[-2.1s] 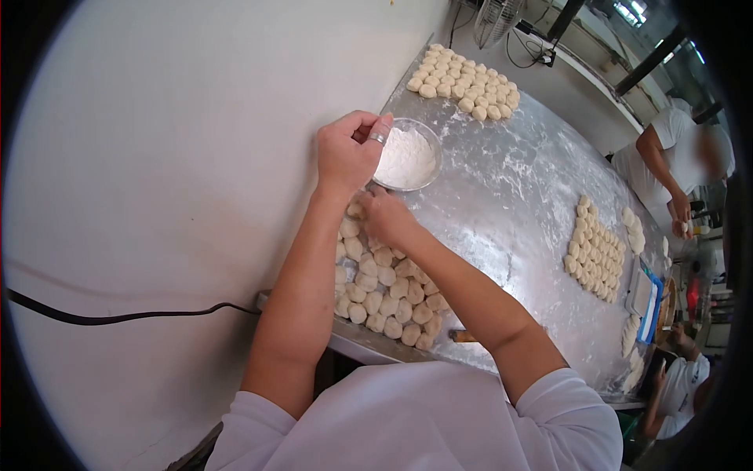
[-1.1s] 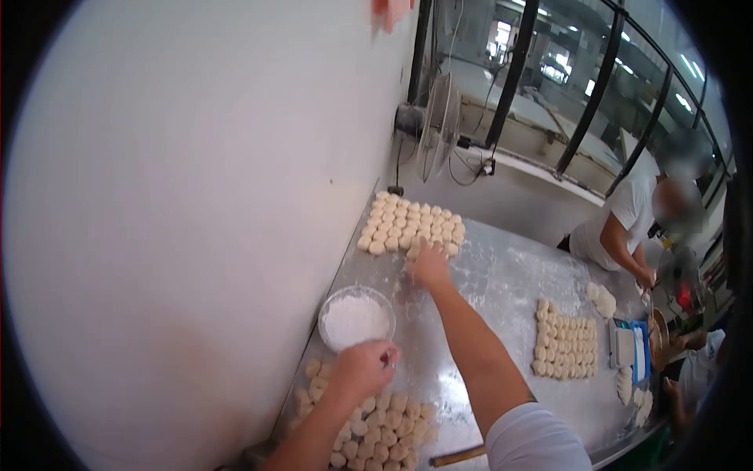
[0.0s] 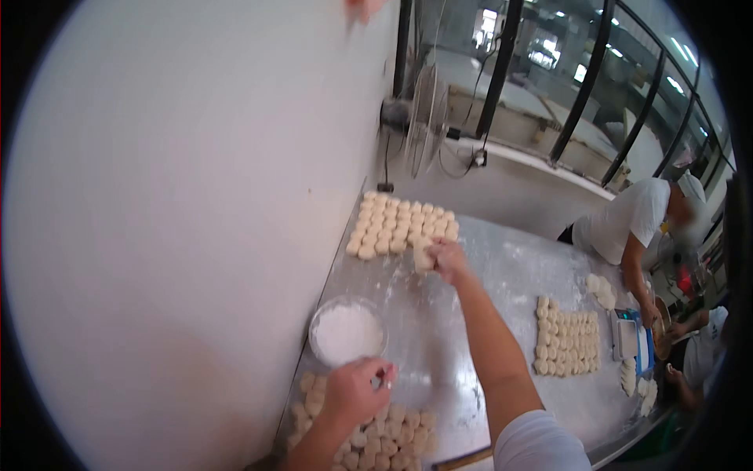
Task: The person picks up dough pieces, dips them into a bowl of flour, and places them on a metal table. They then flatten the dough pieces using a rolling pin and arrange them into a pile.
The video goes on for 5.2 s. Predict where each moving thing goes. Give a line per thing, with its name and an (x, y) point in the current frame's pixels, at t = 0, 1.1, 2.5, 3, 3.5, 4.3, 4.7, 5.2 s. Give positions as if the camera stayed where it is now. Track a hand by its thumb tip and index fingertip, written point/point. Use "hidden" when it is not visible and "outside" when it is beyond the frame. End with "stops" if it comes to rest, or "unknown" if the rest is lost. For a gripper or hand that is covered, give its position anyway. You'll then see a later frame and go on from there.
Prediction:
clump of dough pieces: (424, 253) (343, 338) (368, 384) stops
clump of dough pieces: (367, 246) (367, 246) (367, 246) (367, 246) (370, 234) (368, 235) (382, 239) (377, 276)
left hand: (393, 367)/(390, 363) (310, 331)/(309, 334) (361, 357)/(357, 352) (405, 382)/(400, 376) (411, 389)/(407, 385) (415, 388)/(410, 386) (412, 387)/(407, 386) (403, 384)/(398, 383)
right hand: (427, 248)/(425, 240) (343, 349)/(330, 331) (394, 340)/(395, 337) (358, 258)/(349, 239) (360, 250)/(358, 244) (357, 250)/(358, 243) (384, 235)/(379, 226) (390, 273)/(379, 259)

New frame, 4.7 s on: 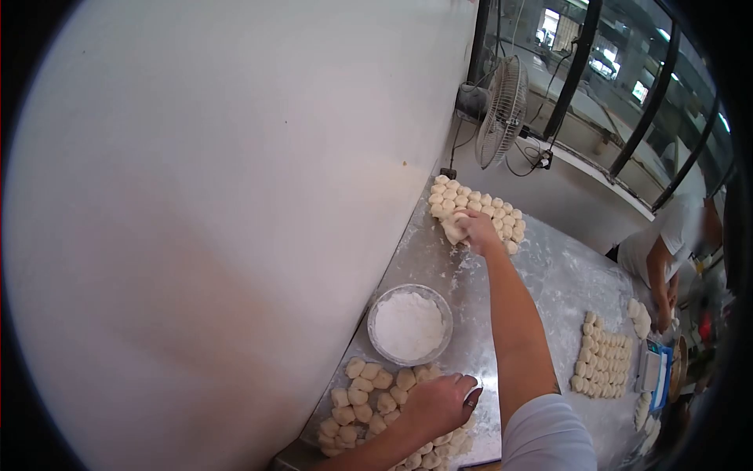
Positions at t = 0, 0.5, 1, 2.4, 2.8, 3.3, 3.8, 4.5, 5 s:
clump of dough pieces: (454, 227) (460, 262) (409, 324) (391, 327) (431, 305) (451, 380) (467, 387) (464, 389) (473, 382)
left hand: (476, 390)/(470, 387) (473, 387)/(469, 384) (498, 422)/(487, 428) (491, 404)/(480, 411) (451, 367)/(442, 370) (439, 351)/(429, 359) (458, 394)/(455, 382) (450, 385)/(450, 384) (429, 342)/(423, 338)
right hand: (457, 224)/(452, 213) (474, 266)/(463, 249) (432, 316)/(421, 300) (397, 345)/(382, 323) (439, 321)/(424, 298) (465, 395)/(455, 376) (478, 409)/(483, 393) (474, 400)/(479, 382) (477, 390)/(474, 371)

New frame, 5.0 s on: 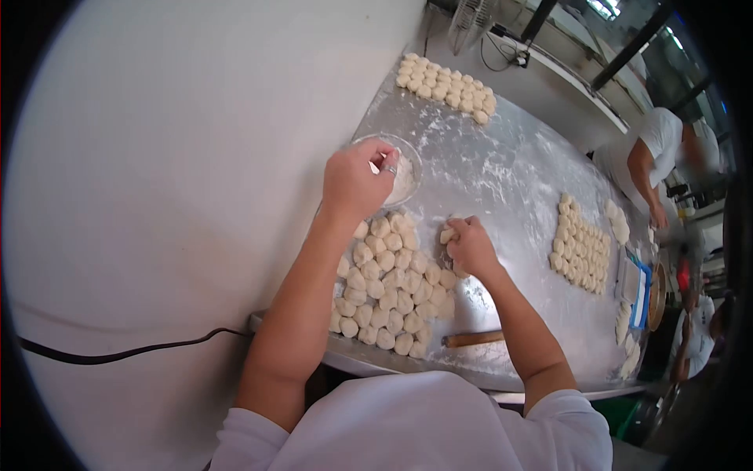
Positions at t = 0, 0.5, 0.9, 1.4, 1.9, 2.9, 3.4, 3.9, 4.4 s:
clump of dough pieces: (449, 241) (474, 303) (452, 335) (448, 344) (441, 345) hidden hidden hidden (451, 348)
left hand: (394, 155)/(389, 153) (444, 218)/(443, 214) (448, 226)/(446, 220) (449, 228)/(448, 221) (444, 221)/(442, 217) (463, 256)/(457, 248) (468, 254)/(462, 247) (468, 245)/(461, 240) (466, 244)/(460, 240)
right hand: (454, 241)/(449, 222) (474, 311)/(475, 293) (471, 344)/(464, 320) (473, 356)/(468, 343) (464, 360)/(456, 348) (424, 106)/(433, 86) (414, 83)/(414, 77) (432, 81)/(429, 76) (448, 85)/(440, 76)

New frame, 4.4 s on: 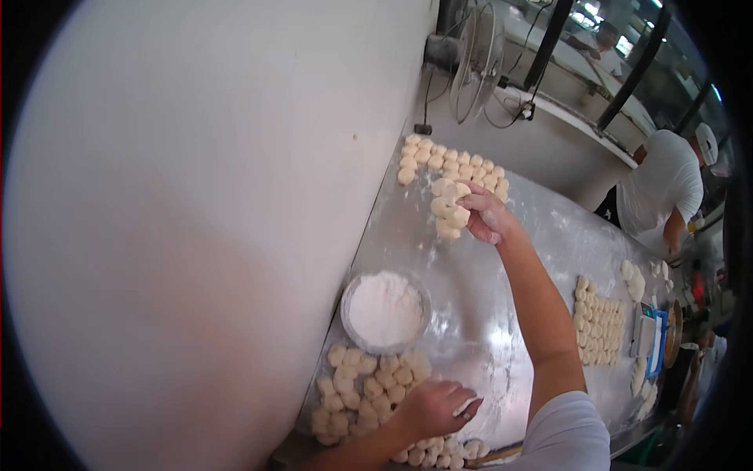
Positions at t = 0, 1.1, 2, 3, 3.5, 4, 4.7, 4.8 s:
clump of dough pieces: (449, 207) (373, 324) (381, 307) (473, 432) stops
left hand: (475, 400)/(469, 399) (476, 426)/(461, 431) (470, 418)/(455, 424) (474, 403)/(460, 408) (468, 397)/(462, 390) (475, 401)/(466, 392) (477, 403)/(468, 398) (479, 404)/(470, 399)
right hand: (459, 201)/(449, 185) (386, 335)/(387, 325) (377, 314)/(360, 293) (484, 438)/(479, 421) (489, 409)/(489, 394) (465, 215)/(498, 192) (464, 190)/(485, 179) (463, 190)/(482, 176)

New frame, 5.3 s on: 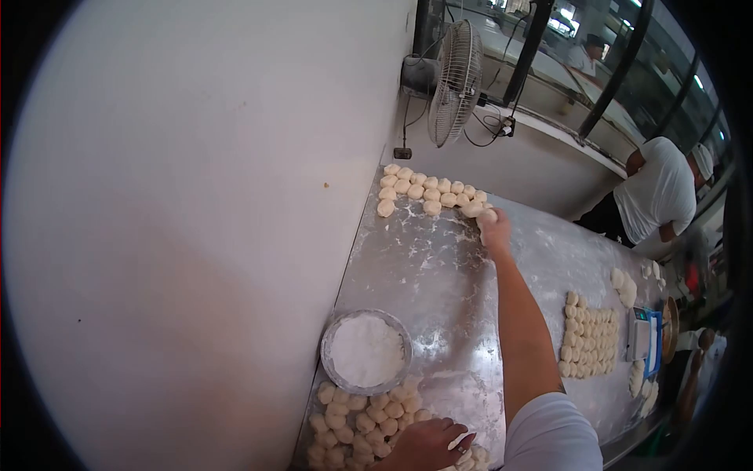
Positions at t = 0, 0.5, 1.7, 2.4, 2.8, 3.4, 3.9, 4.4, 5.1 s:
clump of dough pieces: (481, 215) (475, 258) (419, 374) (481, 427) (467, 430) (473, 432) stops
left hand: (469, 439)/(461, 436) (469, 437)/(461, 431) (441, 458)/(430, 446) (442, 442)/(432, 422) (432, 423)/(423, 405) (415, 405)/(414, 389) (405, 405)/(401, 394) (400, 403)/(402, 388) (393, 411)/(394, 401)
right hand: (482, 215)/(488, 209) (490, 249)/(473, 242) (424, 372)/(410, 363) (497, 424)/(500, 406) (475, 438)/(472, 417) (464, 425)/(468, 401) (424, 409)/(419, 388) (434, 400)/(438, 385) (422, 401)/(412, 385)

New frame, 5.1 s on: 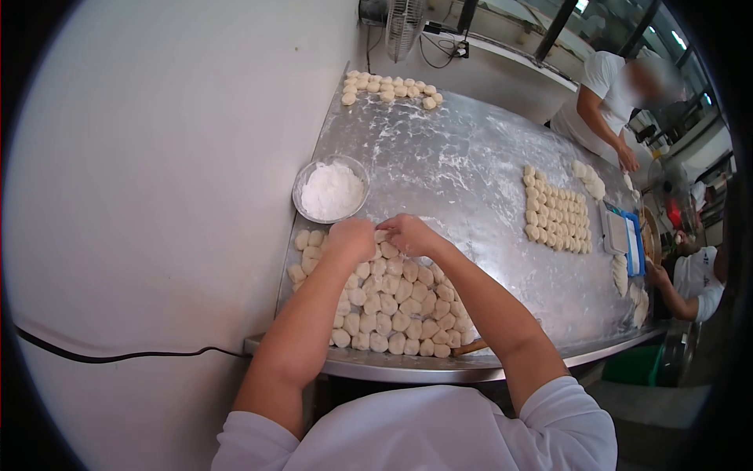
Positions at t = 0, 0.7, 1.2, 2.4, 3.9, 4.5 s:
clump of dough pieces: (429, 95) (429, 95) (429, 95) (419, 92) (328, 187) (422, 244)
left hand: (362, 244)/(363, 238) (378, 245)/(390, 231) (411, 244)/(413, 233) (421, 233)/(421, 226) (368, 241)/(366, 239) (360, 204)/(353, 202)
right hand: (390, 240)/(380, 227) (408, 253)/(403, 242) (407, 162)/(411, 155) (411, 99)/(409, 80) (337, 187)/(324, 178) (434, 248)/(416, 235)

